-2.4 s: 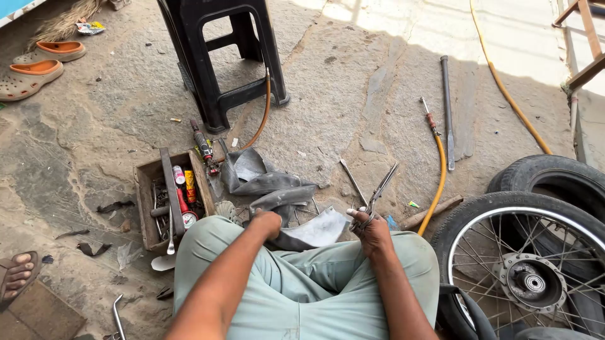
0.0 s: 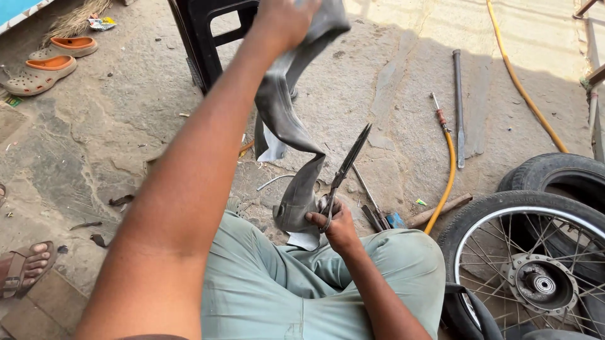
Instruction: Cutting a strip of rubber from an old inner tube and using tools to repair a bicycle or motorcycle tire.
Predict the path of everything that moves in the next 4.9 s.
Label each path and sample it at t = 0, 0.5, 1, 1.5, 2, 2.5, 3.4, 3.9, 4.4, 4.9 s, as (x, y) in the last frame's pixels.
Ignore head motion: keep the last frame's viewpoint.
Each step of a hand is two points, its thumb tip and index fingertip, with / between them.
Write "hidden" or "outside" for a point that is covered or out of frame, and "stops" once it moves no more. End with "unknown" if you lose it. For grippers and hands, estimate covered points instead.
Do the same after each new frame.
grey rubber inner tube: (288, 127) (319, 198) (319, 132) (309, 150) (298, 178) (274, 175) (304, 189) (307, 186) (304, 192) (304, 192)
large metal scissors: (339, 178) (371, 177) (367, 184) (356, 176) (356, 179) (341, 211) (368, 202) (367, 201) (366, 201) (347, 209)
right hand: (309, 216)/(317, 212) (346, 192)/(345, 189) (325, 201)/(337, 187) (326, 206)/(336, 204) (328, 208)/(333, 203) (325, 250)/(332, 251) (350, 226)/(350, 222) (349, 224)/(347, 220) (347, 225)/(346, 220) (325, 242)/(329, 238)

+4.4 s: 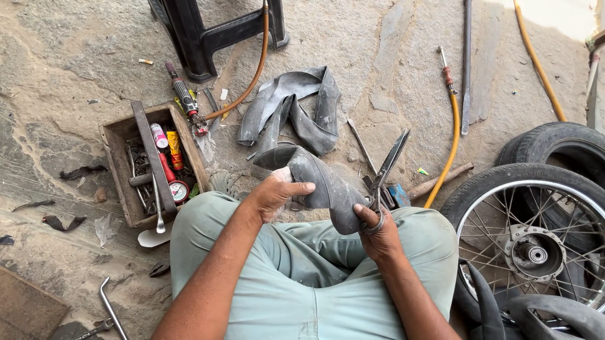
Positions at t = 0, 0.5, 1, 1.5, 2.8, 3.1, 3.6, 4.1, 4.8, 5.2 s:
grey rubber inner tube: (310, 170) (307, 168) (253, 138) (262, 144) (279, 152) (281, 151) (290, 164) (283, 156) (289, 154) (308, 165)
large metal scissors: (379, 179) (358, 187) (318, 211) (314, 214) (321, 214) (321, 217) (326, 216) (321, 206) (322, 208) (337, 205)
left hand: (312, 185)/(316, 174) (308, 184)/(307, 186) (238, 146)/(239, 129) (249, 151)/(248, 130) (277, 169)/(278, 147) (278, 168)/(279, 146) (282, 172)/(295, 153) (271, 158)/(274, 150) (283, 176)/(288, 166) (300, 193)/(314, 176)
right hand: (358, 206)/(356, 199) (334, 224)/(336, 219) (324, 258)/(321, 244) (317, 260)/(320, 244) (319, 250)/(328, 251) (314, 250)/(329, 254) (316, 243)/(327, 249) (315, 242)/(327, 249) (317, 245)/(327, 252) (327, 240)/(340, 244)

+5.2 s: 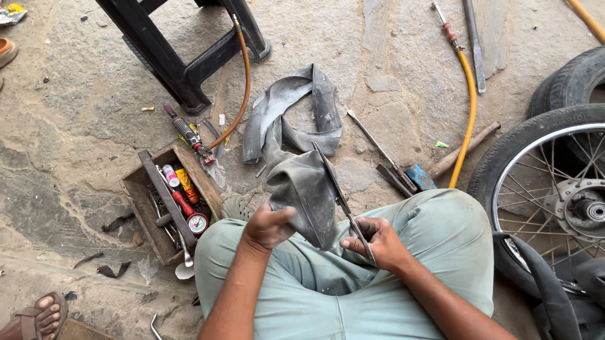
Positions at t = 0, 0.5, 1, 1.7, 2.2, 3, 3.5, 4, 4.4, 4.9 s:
grey rubber inner tube: (299, 178) (285, 174) (276, 172) (270, 170) (284, 180) (275, 166) (272, 166) (281, 173) (284, 173) (286, 171)
large metal scissors: (345, 207) (338, 214) (331, 212) (332, 217) (333, 215) (331, 213) (328, 213) (330, 212) (335, 209) (340, 204)
left hand: (296, 208)/(309, 186) (271, 183)/(273, 167) (286, 191)/(279, 167) (280, 185)/(272, 167) (288, 188)/(284, 167) (290, 187)/(286, 173) (280, 182)/(276, 167) (259, 176)/(277, 164) (289, 192)/(290, 174) (303, 193)/(300, 172)
right hand: (341, 245)/(357, 246) (335, 248)/(355, 242) (331, 258)/(354, 241) (333, 255)/(354, 248) (332, 250)/(347, 244) (329, 255)/(353, 242) (328, 248)/(349, 243) (329, 246)/(353, 243) (331, 244)/(354, 241) (333, 241)/(357, 236)

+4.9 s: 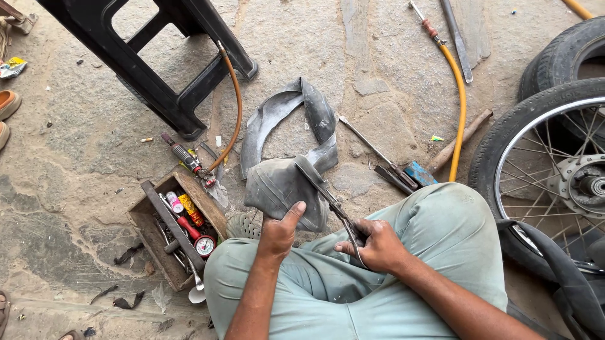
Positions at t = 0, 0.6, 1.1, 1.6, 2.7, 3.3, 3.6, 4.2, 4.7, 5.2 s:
grey rubber inner tube: (282, 184) (283, 189) (286, 188) (288, 190) (296, 195) (300, 195) (301, 197) (292, 210) (271, 180) (278, 189)
large metal scissors: (338, 211) (336, 215) (340, 216) (341, 216) (341, 217) (342, 215) (343, 211) (331, 238) (338, 221) (338, 220)
left hand: (300, 204)/(295, 184) (284, 204)/(281, 182) (286, 205)/(283, 185) (287, 209)/(288, 187) (285, 207)/(282, 186) (287, 208)/(288, 191) (292, 212)/(295, 194) (242, 192)/(300, 176) (270, 190)/(261, 167) (286, 200)/(276, 177)
right hand: (336, 248)/(359, 240) (335, 253)/(358, 242) (337, 250)/(359, 243) (338, 251)/(358, 243) (341, 252)/(348, 246) (342, 247)/(350, 249) (346, 244)/(357, 247) (343, 271)/(360, 258) (340, 258)/(362, 242) (338, 263)/(362, 241)

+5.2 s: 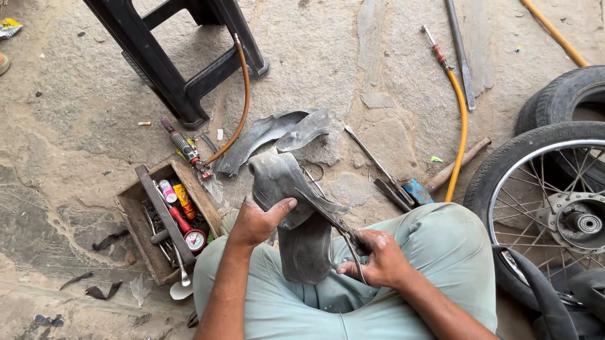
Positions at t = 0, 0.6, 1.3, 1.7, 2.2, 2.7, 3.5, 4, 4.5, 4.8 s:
grey rubber inner tube: (286, 189) (294, 192) (283, 180) (287, 184) (297, 181) (304, 190) (291, 187) (288, 185) (304, 187) (297, 190)
left hand: (293, 201)/(285, 177) (303, 210)/(299, 192) (272, 176)/(263, 152) (285, 191)/(272, 163) (302, 200)/(292, 173) (312, 216)/(312, 193) (295, 202)/(291, 183) (294, 201)/(291, 184) (306, 207)/(306, 182) (279, 184)/(286, 168)
right hand: (337, 270)/(362, 251) (336, 267)/(360, 253) (347, 257)/(357, 255) (346, 256)/(359, 252) (343, 261)/(355, 258) (341, 265)/(351, 259) (338, 271)/(353, 253) (338, 265)/(347, 256) (337, 260)/(347, 258) (336, 266)/(356, 264)

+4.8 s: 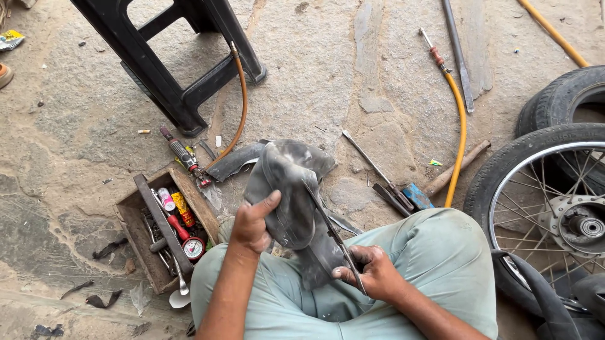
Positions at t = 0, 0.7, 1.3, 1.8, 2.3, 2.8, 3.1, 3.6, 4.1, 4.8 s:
grey rubber inner tube: (293, 198) (295, 200) (290, 206) (295, 169) (305, 181) (305, 177) (318, 187) (311, 190) (301, 202) (281, 143)
large metal scissors: (337, 236) (340, 235) (342, 237) (350, 233) (355, 232) (350, 230) (357, 228) (352, 228) (341, 242) (346, 228)
left hand: (274, 192)/(282, 176) (292, 214)/(290, 184) (226, 188)/(288, 179) (287, 195)/(295, 163) (289, 197)/(296, 173) (294, 190)/(300, 169) (311, 208)/(316, 181) (303, 208)/(308, 190) (266, 209)/(294, 192) (251, 120)/(260, 96)
right hand: (334, 274)/(354, 272) (334, 273)/(341, 269) (340, 275)/(358, 274) (349, 277)/(366, 271) (362, 286)/(370, 273) (349, 275)/(368, 273) (360, 275)/(370, 269) (350, 273)/(360, 270) (342, 284)/(361, 280) (345, 271)/(364, 264)

